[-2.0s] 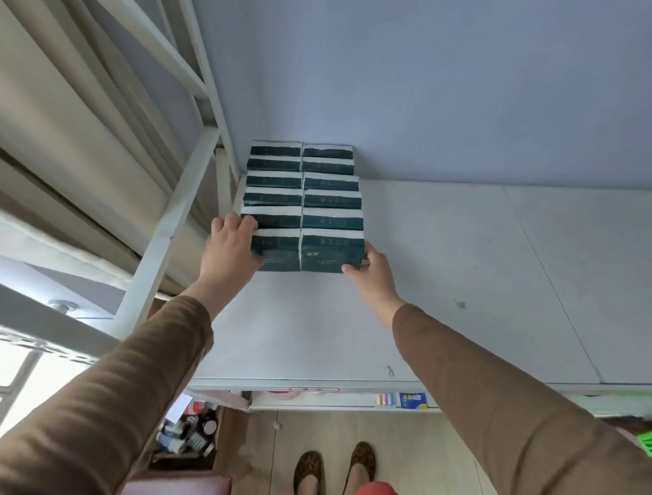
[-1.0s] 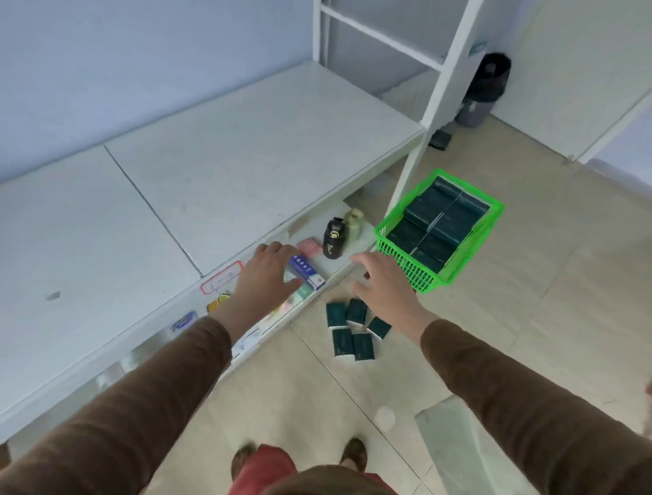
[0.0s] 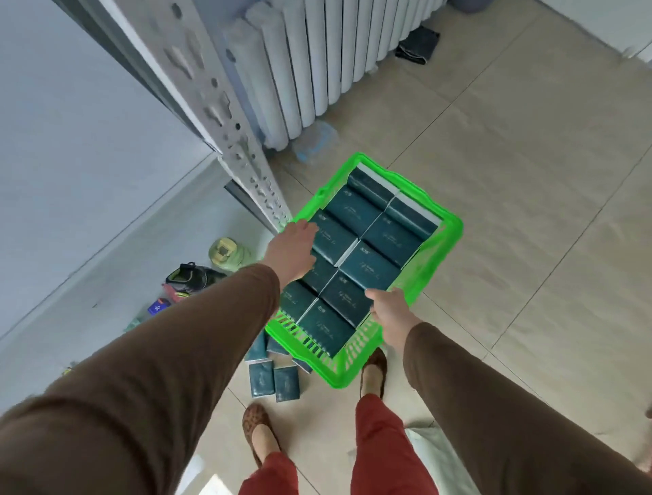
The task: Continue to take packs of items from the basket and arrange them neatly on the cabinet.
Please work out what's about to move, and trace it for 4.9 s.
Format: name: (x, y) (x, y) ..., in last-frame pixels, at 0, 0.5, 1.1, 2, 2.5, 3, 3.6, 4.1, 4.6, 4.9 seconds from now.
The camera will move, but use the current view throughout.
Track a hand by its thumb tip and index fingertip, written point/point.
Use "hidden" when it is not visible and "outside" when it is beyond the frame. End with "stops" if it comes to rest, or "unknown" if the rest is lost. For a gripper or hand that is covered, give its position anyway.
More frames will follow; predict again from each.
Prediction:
dark green tissue pack: (332, 237) (330, 254) (84, 403) outside outside outside outside stops
dark green tissue pack: (369, 267) (364, 265) (159, 371) outside outside outside stops
left hand: (307, 255)/(313, 229) (317, 261)/(319, 234) (81, 429)/(39, 399) outside outside outside outside (69, 482)/(58, 434) (297, 308)/(291, 279) (340, 239)/(337, 218)
right hand: (367, 293)/(386, 294) (374, 275)/(379, 280) (187, 386)/(200, 363) outside outside outside outside (162, 478)/(162, 431) (363, 306)/(378, 277) (391, 259)/(416, 250)

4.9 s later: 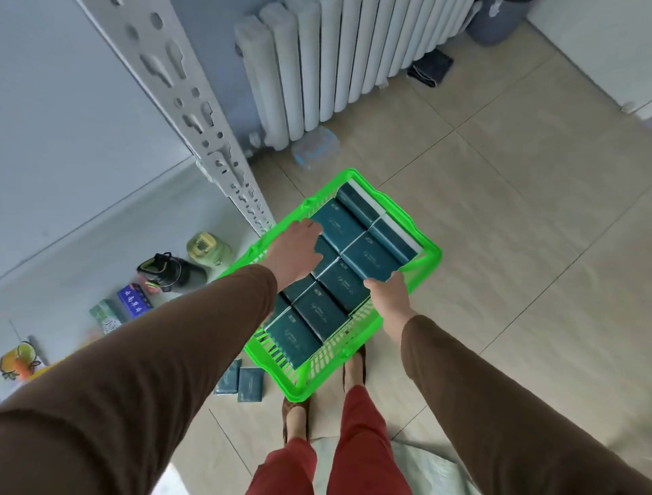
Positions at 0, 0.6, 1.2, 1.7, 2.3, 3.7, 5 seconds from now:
dark green tissue pack: (336, 223) (342, 236) (217, 291) outside outside outside outside
dark green tissue pack: (369, 258) (367, 255) (287, 294) outside outside outside outside
left hand: (318, 253)/(319, 232) (329, 224)/(341, 210) (215, 311)/(185, 291) outside outside outside (222, 335)/(230, 312)
right hand: (366, 280)/(392, 273) (365, 265)/(365, 271) (293, 304)/(317, 305) outside outside outside (289, 362)/(305, 340)

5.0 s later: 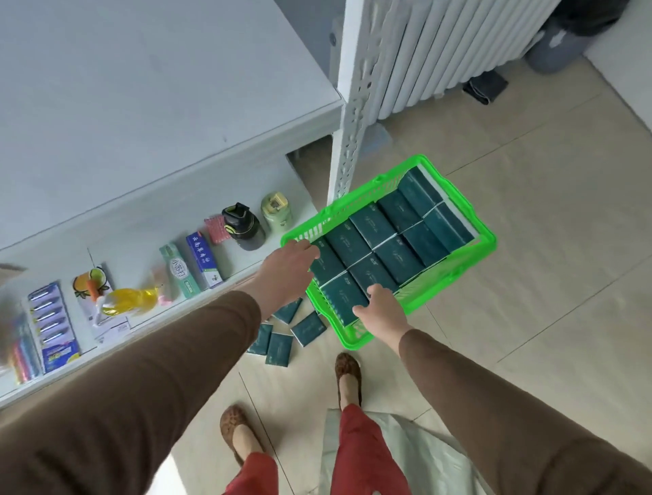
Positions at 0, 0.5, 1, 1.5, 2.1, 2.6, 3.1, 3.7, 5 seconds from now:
dark green tissue pack: (325, 261) (329, 271) (329, 261) outside outside outside outside outside outside
dark green tissue pack: (344, 296) (342, 292) (351, 291) (108, 313) outside outside outside outside outside
left hand: (308, 269)/(315, 253) (323, 255)/(333, 250) (311, 249)/(321, 242) outside outside outside outside outside (326, 264)/(332, 244)
right hand: (357, 307)/(369, 293) (353, 312)/(363, 297) (356, 303)/(371, 292) (130, 343)/(163, 283) outside outside outside outside (365, 292)/(388, 288)

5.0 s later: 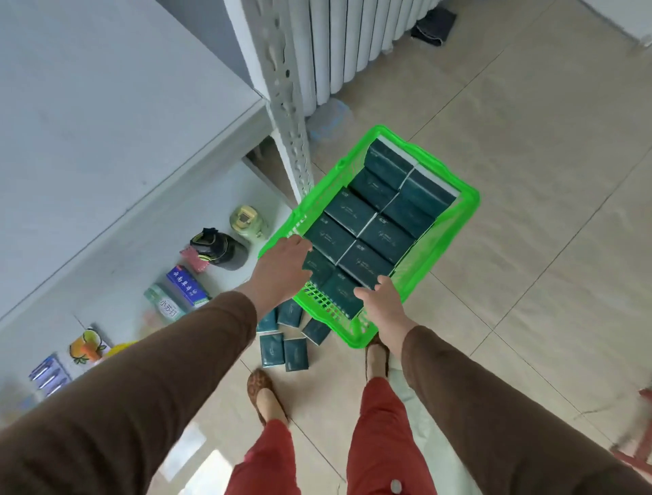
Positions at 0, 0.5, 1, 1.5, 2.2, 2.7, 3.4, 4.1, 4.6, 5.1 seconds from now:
dark green tissue pack: (329, 237) (334, 244) (316, 230) outside outside outside outside hidden hidden hidden
dark green tissue pack: (365, 263) (361, 264) (367, 241) outside outside outside outside stops
left hand: (307, 271)/(309, 248) (321, 235)/(331, 216) (312, 248)/(296, 227) outside outside outside outside outside (215, 370)/(217, 333) (327, 252)/(327, 230)
right hand: (356, 289)/(379, 276) (361, 268)/(370, 282) (366, 241)/(385, 249) outside outside outside outside outside (293, 375)/(305, 335) (382, 258)/(404, 240)

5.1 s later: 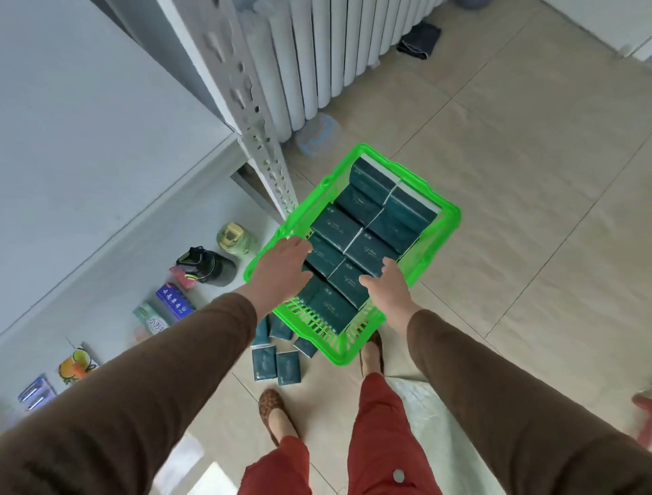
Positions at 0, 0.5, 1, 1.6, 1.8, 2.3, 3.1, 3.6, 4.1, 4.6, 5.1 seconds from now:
dark green tissue pack: (335, 227) (344, 235) (332, 239) (271, 323) (273, 322) (263, 309) outside outside outside outside outside
dark green tissue pack: (371, 252) (369, 253) (371, 244) (313, 284) (312, 279) (316, 258) outside outside outside outside outside
left hand: (308, 272)/(309, 250) (329, 225)/(341, 210) (326, 253)/(313, 227) (270, 337)/(246, 326) (274, 330)/(251, 325) (263, 315)/(244, 317) outside outside outside outside outside
right hand: (363, 277)/(386, 258) (369, 257)/(378, 270) (379, 254)/(382, 254) (347, 293)/(349, 271) (313, 292)/(312, 270) (317, 285)/(311, 245) outside outside outside outside outside

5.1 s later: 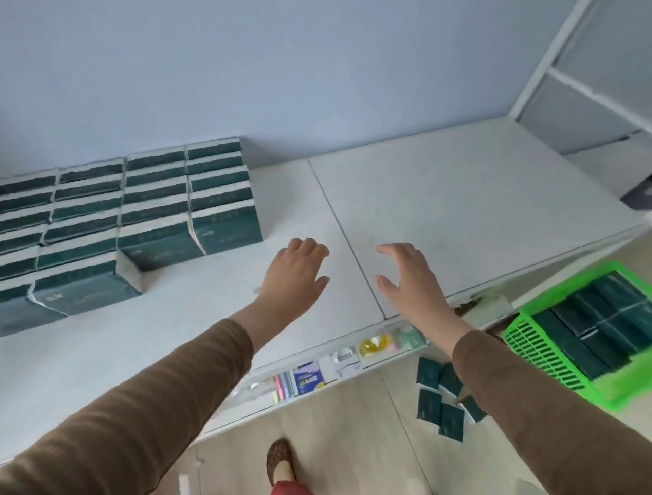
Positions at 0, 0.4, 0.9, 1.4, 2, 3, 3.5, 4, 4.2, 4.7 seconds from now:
dark green tissue pack: (618, 290) (618, 290) (618, 290) (618, 290) (621, 298) (489, 328) (283, 292) (172, 261) stops
dark green tissue pack: (642, 318) (642, 318) (642, 318) (642, 318) (639, 320) (539, 295) (355, 256) (253, 244) (240, 246) (234, 247)
left hand: (327, 275)/(325, 251) (549, 351)/(548, 329) (637, 339)/(628, 324) (634, 296)/(640, 280) (611, 289)/(620, 282) (493, 359)/(471, 333) (272, 312)/(253, 286) (150, 276)/(142, 249) (144, 272)/(133, 247) (158, 269)/(146, 249)
right hand: (379, 277)/(380, 251) (611, 375)/(603, 351) outside outside outside (596, 315)/(588, 288) (389, 264)/(379, 242) (271, 244)/(262, 221) (255, 248)/(245, 225) (249, 246)/(242, 222)

